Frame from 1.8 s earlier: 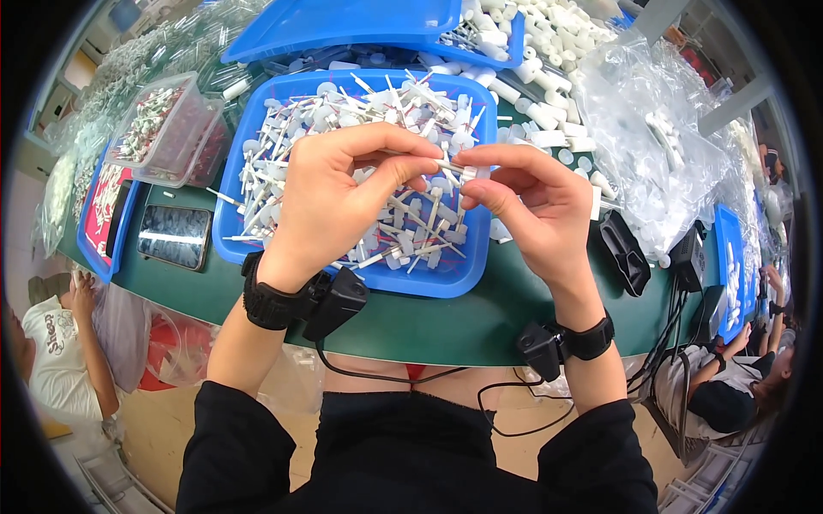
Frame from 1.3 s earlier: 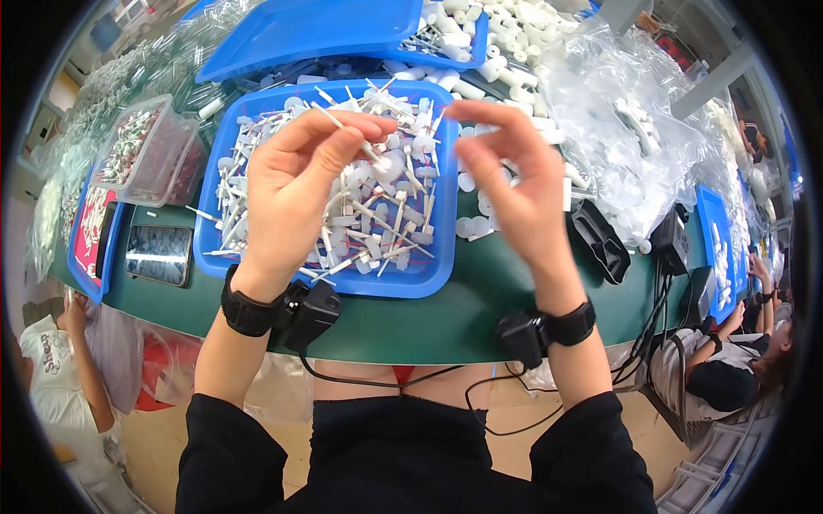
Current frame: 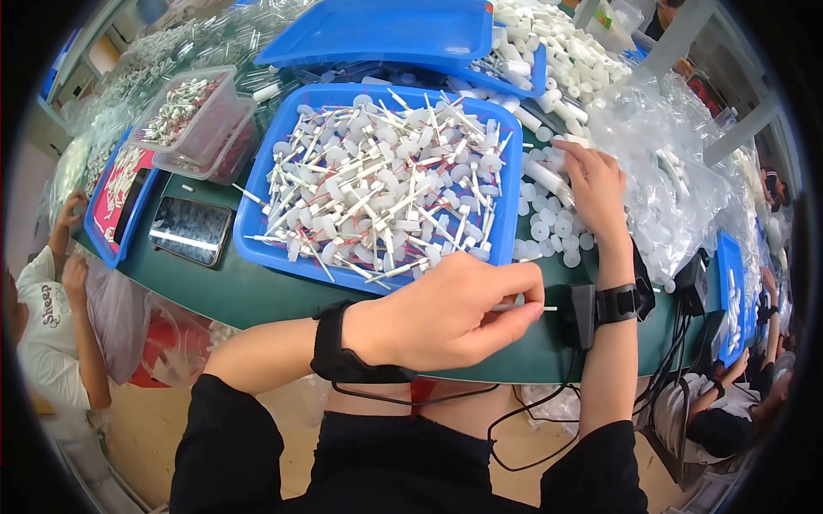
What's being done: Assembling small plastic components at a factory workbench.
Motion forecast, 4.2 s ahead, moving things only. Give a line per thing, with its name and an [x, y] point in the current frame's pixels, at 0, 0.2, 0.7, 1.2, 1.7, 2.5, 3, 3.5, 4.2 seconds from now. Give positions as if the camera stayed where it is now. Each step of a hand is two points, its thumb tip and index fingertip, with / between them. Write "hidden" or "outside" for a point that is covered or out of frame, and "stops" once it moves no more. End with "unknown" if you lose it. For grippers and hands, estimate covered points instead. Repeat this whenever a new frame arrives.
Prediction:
white stem with translucent cap and red wires: [521, 307] [519, 305] [476, 248] [424, 186] [457, 201] [455, 197] [447, 187] [459, 173] [467, 192]
white cylindrical sleeve: hidden hidden hidden [523, 189] [500, 197] [503, 198] [507, 147] [519, 180] [497, 197]
left hand: [526, 313]/[525, 312] [529, 313]/[520, 312] [516, 432]/[520, 420] [448, 181]/[442, 191] [449, 205]/[457, 194] [457, 202]/[461, 178] [445, 199]/[465, 172] [445, 190]/[455, 140] [456, 206]/[467, 162]
right hand: [568, 156]/[563, 146] [576, 152]/[571, 142] [606, 141]/[615, 131] [530, 208]/[519, 172] [503, 218]/[494, 185] [506, 211]/[501, 187] [526, 187]/[529, 132] [520, 199]/[519, 165] [501, 213]/[499, 179]

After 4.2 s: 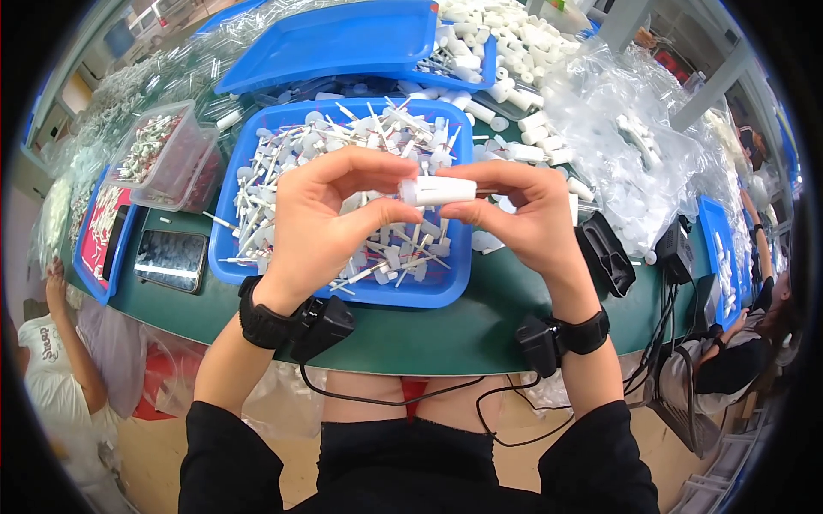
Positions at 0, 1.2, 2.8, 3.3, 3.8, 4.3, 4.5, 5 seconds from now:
white stem with translucent cap and red wires: [414, 191] [388, 171] [391, 199] [412, 219] [366, 173] [370, 186] [380, 191] [388, 188]
white cylindrical sleeve: [445, 191] [420, 172] [426, 198] [447, 220] [401, 167] [405, 180] [414, 190] [420, 190]
clear plastic tube: hidden hidden hidden hidden [497, 147] [468, 178] [476, 198] [476, 197]
left hand: [405, 206]/[409, 162] [390, 186]/[395, 155] [400, 220]/[400, 180] [431, 241]/[427, 205] [388, 185]/[390, 151] [392, 196]/[396, 165] [396, 199]/[400, 170] unknown
right hand: [451, 207]/[446, 174] [566, 165]/[567, 151] [522, 90]/[517, 77] [526, 82]/[528, 77] [490, 162]/[478, 136] [455, 204]/[443, 163] [459, 214]/[450, 177] [454, 216]/[444, 178]

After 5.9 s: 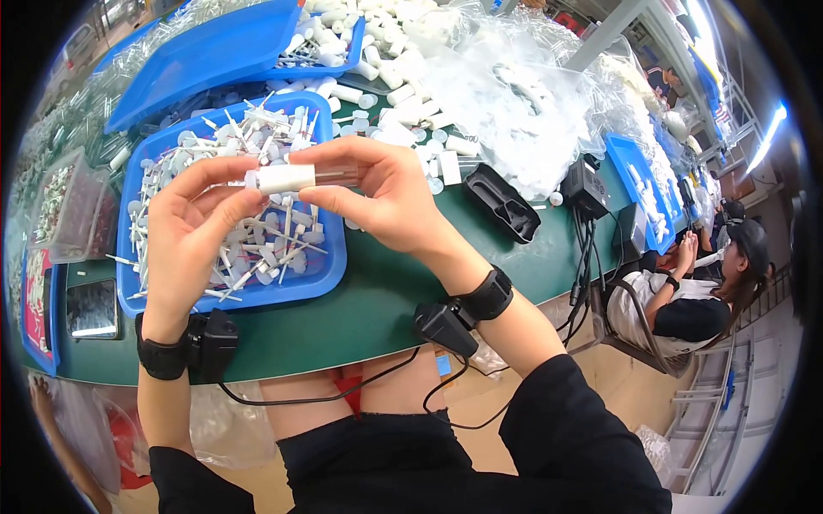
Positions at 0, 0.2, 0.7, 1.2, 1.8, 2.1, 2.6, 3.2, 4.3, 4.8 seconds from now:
white stem with translucent cap and red wires: [255, 180] [261, 202] [275, 195] [259, 196] [256, 198] [252, 207] [248, 210] [266, 206] [279, 194] [283, 193]
white cylindrical sleeve: [285, 179] [292, 198] [307, 188] [291, 193] [289, 194] [286, 205] [281, 217] [299, 199] [313, 191] [316, 192]
clear plastic tube: [332, 175] [323, 194] [335, 183] [325, 189] [304, 192] [302, 203] [292, 218] [312, 195] [324, 190] [325, 192]
left hand: [251, 195]/[252, 163] [260, 217]/[261, 189] [268, 213]/[271, 186] [254, 220]/[253, 187] [254, 226]/[247, 186] [255, 227]/[250, 194] [252, 230]/[245, 197] [268, 230]/[261, 189] [270, 209]/[274, 178] [264, 217]/[278, 175]
right hand: [309, 199]/[296, 159] [296, 217]/[280, 182] [306, 202]/[294, 174] [294, 208]/[281, 174] [298, 212]/[284, 180] [292, 221]/[282, 186] [288, 227]/[279, 197] [298, 215]/[289, 185] [303, 211]/[303, 173] [309, 205]/[310, 173]

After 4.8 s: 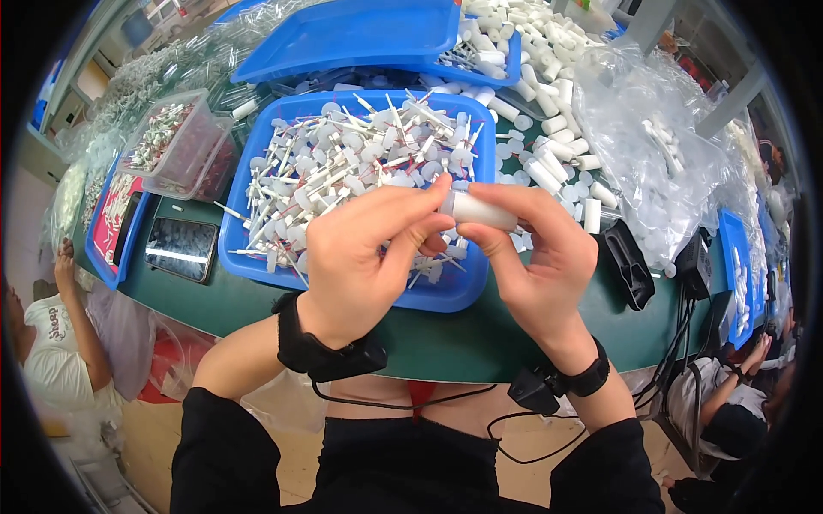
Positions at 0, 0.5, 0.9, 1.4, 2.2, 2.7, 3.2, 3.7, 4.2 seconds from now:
white stem with translucent cap and red wires: [449, 203] [447, 203] [448, 202] [453, 213] [536, 190] [544, 194] [519, 204] [499, 222] [529, 217]
white cylindrical sleeve: [484, 212] [480, 215] [481, 205] [486, 220] [530, 211] [535, 210] [515, 221] [494, 245] [519, 229]
clear plastic tube: [492, 215] [489, 217] [492, 207] [495, 223] [527, 220] [531, 218] [513, 226] [493, 252] [517, 233]
left hand: [420, 219]/[449, 183] [429, 222]/[445, 187] [436, 216]/[446, 188] [424, 217]/[453, 205] [469, 313]/[483, 275] [469, 350]/[438, 337] [467, 346]/[437, 334] [463, 304]/[444, 306] [455, 246]/[449, 211]
right hand: [471, 222]/[483, 192] [466, 225]/[477, 193] [473, 219]/[472, 191] [469, 236]/[472, 197] [549, 170]/[535, 235] [557, 173]/[542, 235] [527, 168]/[509, 247] [510, 175]/[484, 256] [525, 181]/[513, 256]

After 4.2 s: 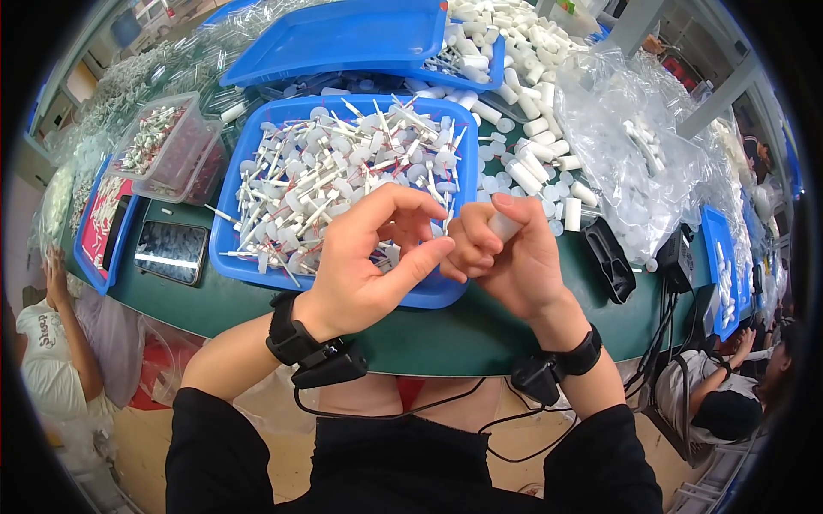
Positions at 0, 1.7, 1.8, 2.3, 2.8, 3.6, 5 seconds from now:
white stem with translucent cap and red wires: [511, 216] [402, 176] [397, 180] [535, 129] hidden hidden hidden
white cylindrical sleeve: [502, 227] [436, 190] [434, 193] [550, 144] hidden hidden hidden
clear plastic tube: [499, 231] [441, 193] [439, 196] [554, 149] hidden hidden hidden
white stem with translucent cap and red wires: hidden hidden hidden hidden [422, 204] [437, 183] [437, 211]
left hand: [440, 244]/[434, 211] [399, 194]/[406, 150] [392, 195]/[400, 152] [410, 207]/[414, 159] [394, 215]/[400, 197] [401, 196]/[396, 162] [412, 194]/[438, 176]
right hand: [506, 182]/[495, 253] [469, 208]/[461, 197] [468, 211]/[461, 195] [539, 156]/[556, 141] [437, 212]/[456, 201] [475, 197]/[468, 199] [552, 144]/[542, 124]

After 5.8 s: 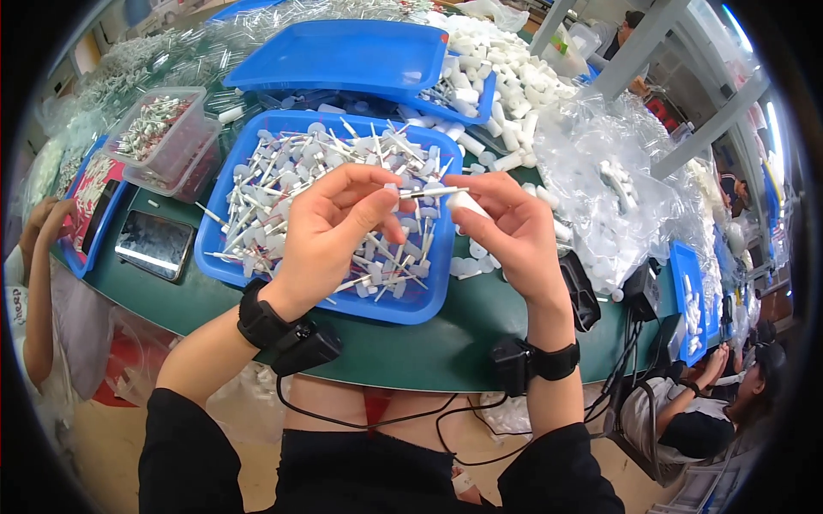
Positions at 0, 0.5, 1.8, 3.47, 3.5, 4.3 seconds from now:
white stem with translucent cap and red wires: [424, 191] [422, 195] [419, 204] [397, 204] [402, 209] [344, 189]
white cylindrical sleeve: [468, 206] [484, 201] [479, 206] [422, 207] [428, 214] [362, 190]
left hand: [389, 198]/[399, 185] [387, 197]/[397, 184] [389, 208]/[399, 191] [387, 226]/[394, 187] [389, 230]/[396, 189] [337, 189]/[347, 170]
right hand: [459, 215]/[452, 181] [471, 220]/[474, 180] [467, 220]/[472, 195] [442, 237]/[446, 199] [441, 240]/[442, 205] [519, 174]/[545, 158]

